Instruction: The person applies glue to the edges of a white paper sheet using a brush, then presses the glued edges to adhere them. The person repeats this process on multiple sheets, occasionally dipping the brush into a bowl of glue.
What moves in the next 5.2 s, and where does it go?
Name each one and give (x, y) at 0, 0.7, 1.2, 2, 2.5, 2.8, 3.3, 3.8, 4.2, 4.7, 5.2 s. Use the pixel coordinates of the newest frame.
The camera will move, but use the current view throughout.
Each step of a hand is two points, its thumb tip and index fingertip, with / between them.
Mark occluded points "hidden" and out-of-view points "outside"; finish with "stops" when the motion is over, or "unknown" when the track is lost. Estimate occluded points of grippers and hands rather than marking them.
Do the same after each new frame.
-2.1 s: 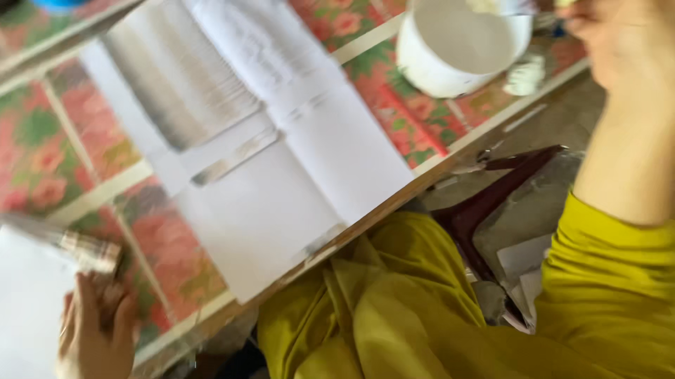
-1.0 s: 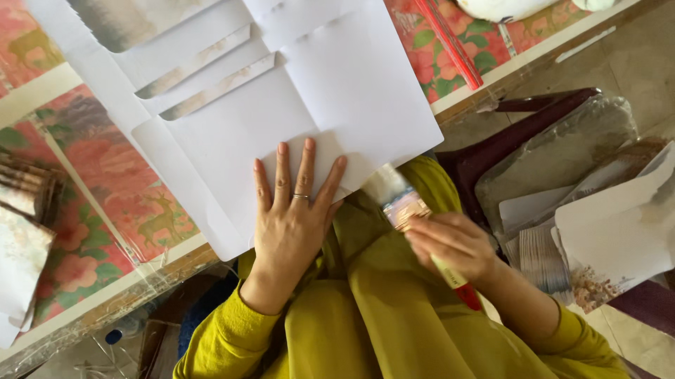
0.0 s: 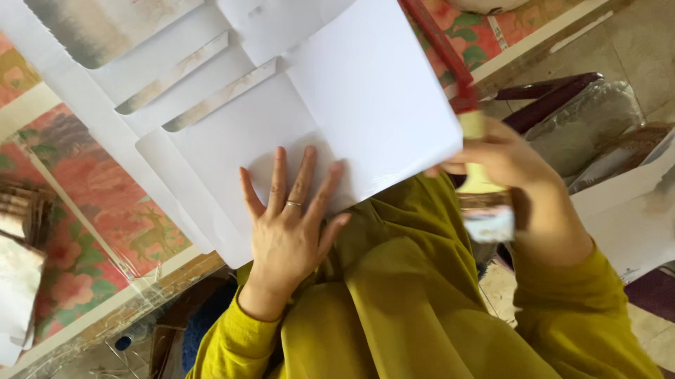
glue brush with yellow and red handle: (480, 174) (347, 179) (557, 166) (407, 227) (496, 170) (383, 170) (397, 182) (522, 174) (420, 216) (456, 202) (436, 180)
white floral envelope sheet: (306, 126) (250, 156) (176, 149) (203, 171) (210, 168) (231, 162) (248, 164) (166, 145) (197, 177) (196, 177) (221, 164)
white floral envelope sheet: (200, 79) (200, 79) (200, 79) (321, 120) (344, 124) (309, 119) (301, 129) (223, 96) (259, 127) (262, 127) (282, 114)
white floral envelope sheet: hidden hidden hidden hidden hidden hidden (290, 80) (290, 80) (317, 123) (337, 105) (345, 108)
left hand: (348, 214)/(335, 165) (316, 209)/(305, 169) (280, 190)/(271, 162) (322, 214)/(297, 207) (318, 221)/(304, 202) (320, 216)/(310, 209) (320, 228)/(323, 208) (291, 186)/(274, 172) (318, 212)/(300, 205) (313, 214)/(298, 212) (337, 213)/(310, 228)
right hand: (458, 149)/(442, 120) (336, 178)/(323, 147) (591, 195)/(564, 163) (406, 236)/(399, 232) (483, 142)/(462, 145) (354, 169)/(340, 138) (361, 167)/(355, 173) (546, 197)/(536, 176) (415, 220)/(406, 219) (448, 209)/(445, 207) (395, 143)/(384, 154)

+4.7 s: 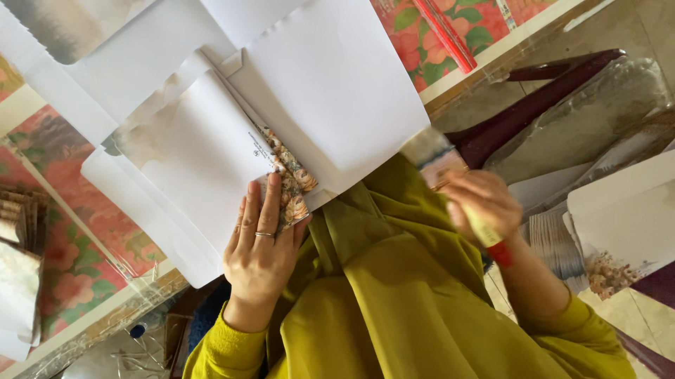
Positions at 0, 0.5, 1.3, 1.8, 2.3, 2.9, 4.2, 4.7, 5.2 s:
glue brush with yellow and red handle: (459, 195) (434, 176) (374, 168) (386, 172) (376, 206) (369, 208) (641, 88) (439, 208) (407, 229)
white floral envelope sheet: (190, 174) (217, 159) (202, 147) outside outside stops
white floral envelope sheet: (253, 121) (256, 115) (157, 175) outside hidden hidden hidden hidden hidden
white floral envelope sheet: (311, 105) (321, 108) (257, 151) (212, 171) (210, 166) (205, 147) outside (154, 202) (180, 187)
white floral envelope sheet: hidden hidden hidden hidden hidden hidden (209, 61) (289, 108) (296, 112)
left hand: (306, 212)/(291, 209) (330, 211)/(303, 226) (254, 232)/(232, 224) (106, 180)/(100, 178) (268, 187)/(242, 153) (289, 177)/(269, 144) (168, 179)/(172, 135) (315, 209)/(286, 185) (320, 203)/(292, 189)
right hand: (451, 202)/(448, 199) (390, 137)/(379, 149) (332, 165)/(309, 131) (360, 179)/(326, 160) (378, 190)/(329, 172) (395, 191)/(334, 170) outside (432, 221)/(431, 215) (413, 236)/(404, 230)

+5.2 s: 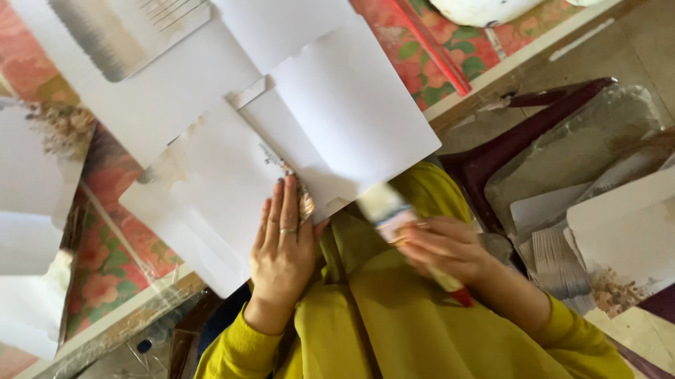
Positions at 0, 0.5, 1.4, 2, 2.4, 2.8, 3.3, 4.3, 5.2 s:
glue brush with yellow and red handle: (411, 240) (525, 198) (356, 190) (331, 194) (340, 188) (340, 187) (332, 194) (349, 200) (349, 239)
white floral envelope sheet: (216, 189) (218, 188) (201, 194) (95, 206) outside stops
white floral envelope sheet: (311, 132) (319, 131) (283, 157) (255, 170) (251, 175) (247, 174) (247, 172) (250, 171) (237, 162)
left hand: (330, 213)/(306, 200) (325, 218)/(308, 200) (311, 212)/(306, 209) (187, 246)/(173, 259) (111, 223)/(80, 205) (251, 213)/(216, 180) (247, 209)/(234, 186) (261, 216)/(247, 188) (317, 200)/(324, 167)
right hand: (417, 247)/(408, 240) (507, 180)/(489, 178) (331, 190)/(334, 180) (337, 200)/(314, 152) (327, 200)/(307, 152) (326, 201)/(312, 171) (324, 200)/(296, 162) (331, 202)/(321, 187) (350, 225)/(323, 212)

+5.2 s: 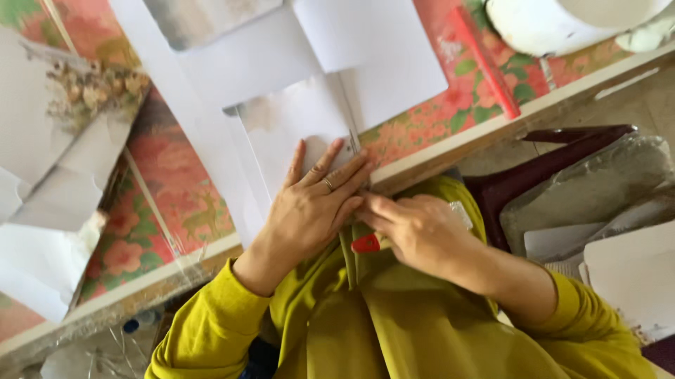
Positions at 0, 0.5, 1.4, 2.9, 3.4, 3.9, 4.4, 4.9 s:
glue brush with yellow and red handle: (382, 240) (379, 235) (670, 17) (494, 250) (514, 229) (489, 211) (595, 196) (405, 192)
white floral envelope sheet: (290, 147) (309, 172) outside (89, 119) stops
white floral envelope sheet: hidden hidden hidden (340, 141) (340, 133) (360, 142) (352, 146) (324, 158)
left hand: (363, 196)/(374, 165) (332, 90)/(335, 57) (61, 202)/(8, 149) (384, 213)/(389, 174) (385, 213)/(390, 172) (396, 224)/(388, 174) (364, 217)/(363, 171) (354, 218)/(348, 209)
right hand: (384, 226)/(358, 210) (392, 229)/(352, 202) outside (475, 256)/(474, 250) (506, 234)/(507, 224) (487, 170)/(475, 163) (587, 157)/(583, 130) (393, 192)/(376, 142)

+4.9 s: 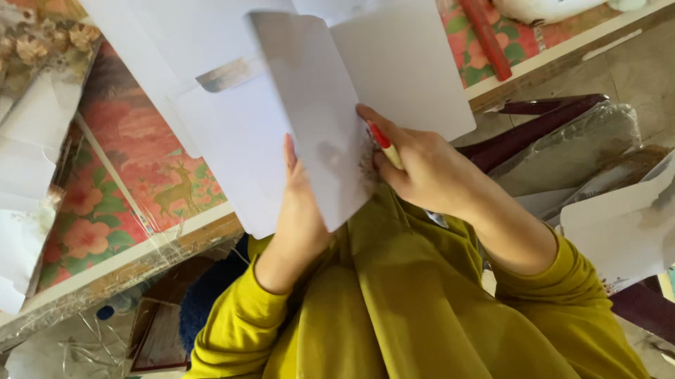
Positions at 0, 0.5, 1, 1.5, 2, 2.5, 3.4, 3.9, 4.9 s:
glue brush with yellow and red handle: (392, 156) (377, 158) (415, 157) (408, 28) (641, 126) (455, 198) (515, 158) (372, 152) (486, 186)
white floral envelope sheet: (306, 121) (284, 127) (285, 128) (285, 113) (236, 112) (243, 137) (262, 128) (239, 159) (232, 124)
white floral envelope sheet: (406, 68) (406, 68) (406, 68) (406, 68) (406, 68) (376, 79) (398, 88) (311, 111) (298, 71)
left hand: (340, 185)/(333, 176) (302, 175)/(292, 146) (297, 175)/(306, 145) (324, 174)/(321, 157) (304, 201)/(318, 210) (353, 184)/(323, 178) (356, 192)/(341, 164) (256, 205)/(267, 209) (341, 182)/(321, 144)
right hand: (380, 157)/(361, 103) (375, 164)/(352, 109) (384, 153)/(357, 118) (366, 2)/outside (671, 161)/(663, 140) (442, 203)/(439, 196) (498, 132)/(479, 127) (373, 162)/(361, 103) (476, 200)/(481, 195)

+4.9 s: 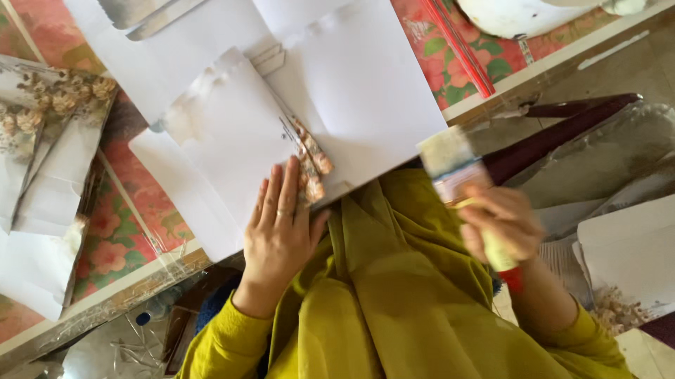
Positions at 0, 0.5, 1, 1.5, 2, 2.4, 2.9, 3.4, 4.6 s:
glue brush with yellow and red handle: (477, 205) (448, 237) (509, 213) (397, 177) (322, 184) (385, 182) (452, 140) (519, 99) (524, 210)
white floral envelope sheet: (221, 158) (226, 163) (223, 156) (225, 163) (173, 151) (244, 185) (203, 188) (203, 173) (204, 171)
white floral envelope sheet: (269, 111) (282, 113) (288, 115) (287, 134) (191, 149) (278, 146) (246, 129) (247, 131) (258, 124)
white floral envelope sheet: (343, 105) (346, 112) (349, 115) (329, 118) (271, 141) (304, 121) (254, 127) (263, 121) (282, 115)
white floral envelope sheet: hidden hidden hidden (385, 82) (385, 82) (385, 82) (385, 82) (385, 82) (357, 105)
left hand: (328, 204)/(305, 171) (331, 205)/(312, 195) (316, 211)/(309, 196) (323, 215)/(311, 205) (233, 241)/(227, 217) (330, 237)/(315, 213) (249, 231)/(315, 205) (304, 207)/(291, 197) (304, 209)/(300, 200)
right hand: (470, 218)/(470, 215) (439, 245)/(436, 239) (512, 215)/(492, 202) (362, 161)/(348, 132) (344, 186)/(315, 145) (352, 179)/(337, 145) unknown

